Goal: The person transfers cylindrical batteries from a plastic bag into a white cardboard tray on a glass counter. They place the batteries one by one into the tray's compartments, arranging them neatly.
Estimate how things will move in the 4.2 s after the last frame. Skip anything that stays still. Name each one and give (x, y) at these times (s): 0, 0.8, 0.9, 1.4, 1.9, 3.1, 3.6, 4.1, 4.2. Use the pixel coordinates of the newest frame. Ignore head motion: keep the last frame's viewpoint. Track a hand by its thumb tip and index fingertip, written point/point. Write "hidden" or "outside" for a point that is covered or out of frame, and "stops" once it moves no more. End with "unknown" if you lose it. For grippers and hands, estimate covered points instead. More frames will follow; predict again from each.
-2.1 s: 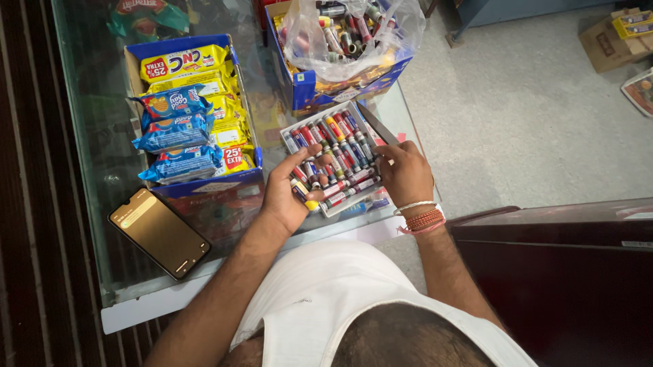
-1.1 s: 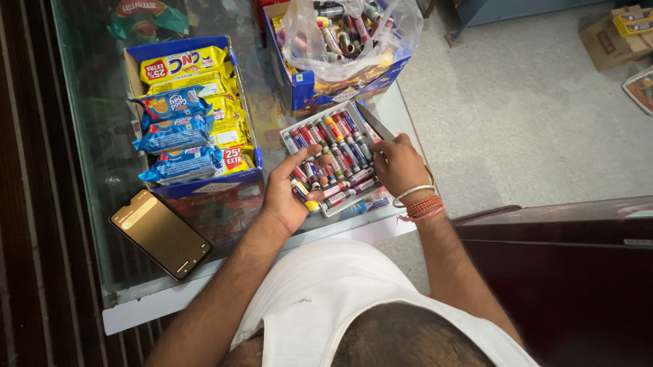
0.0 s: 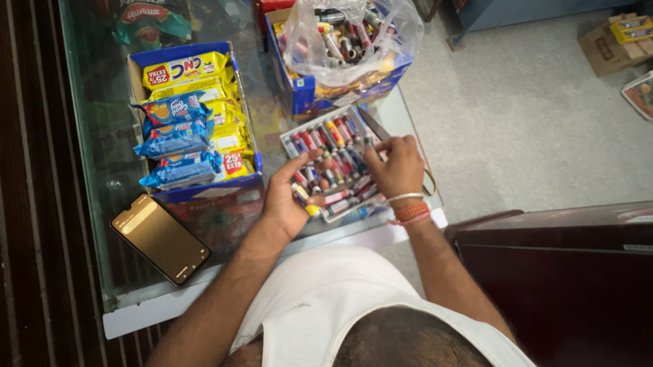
bunch of small cylinders, one yellow-tipped: (304, 198) (303, 197) (303, 198) (302, 198) (302, 198) (291, 191) stops
dark cylinder with pale label: (370, 146) (370, 148) (368, 150) hidden hidden hidden hidden (384, 172) (384, 172)
left hand: (301, 157)/(317, 154) (301, 157)/(317, 154) (301, 157)/(317, 154) (301, 157)/(316, 154) (301, 157)/(317, 154) (287, 149)/(301, 146) stops
right hand: (368, 149)/(378, 152) (371, 152)/(379, 156) (367, 154)/(376, 157) (362, 155)/(373, 156) (368, 161)/(369, 154) (353, 190)/(352, 177) (347, 179)/(350, 170) (327, 190)/(314, 164) (324, 193)/(313, 164)

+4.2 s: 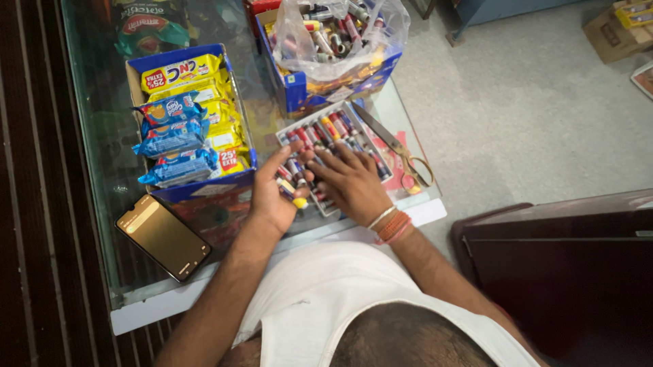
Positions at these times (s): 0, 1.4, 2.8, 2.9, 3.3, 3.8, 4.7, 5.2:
dark cylinder with pale label: (381, 166) (390, 138) (376, 153) (376, 154) (377, 158) stops
right hand: (323, 190)/(311, 161) (388, 141)/(394, 130) (360, 151)/(379, 147) (361, 152)/(377, 145) (370, 154)/(376, 144) (372, 161)/(377, 154) (373, 166)/(372, 148) (371, 168)/(370, 151)

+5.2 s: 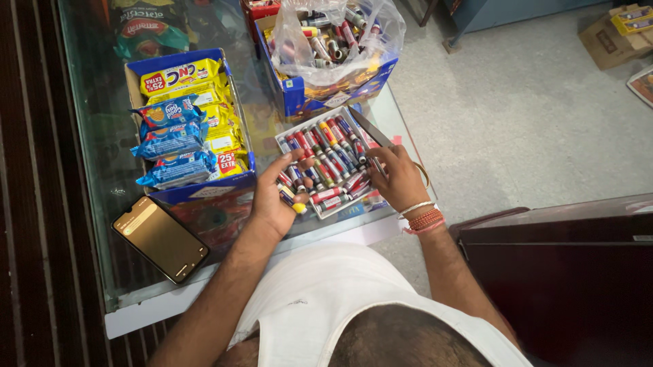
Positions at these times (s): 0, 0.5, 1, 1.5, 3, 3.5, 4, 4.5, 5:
dark cylinder with pale label: (377, 165) (377, 166) (377, 166) (379, 167) (379, 168) (380, 169) (382, 162) (393, 156) (379, 168)
right hand: (370, 171)/(369, 155) (365, 166)/(371, 154) (368, 165)/(372, 154) (371, 166)/(372, 155) (369, 167)/(369, 157) (372, 168)/(371, 154) (376, 165)/(376, 143) (389, 156)/(387, 143) (365, 169)/(366, 152)

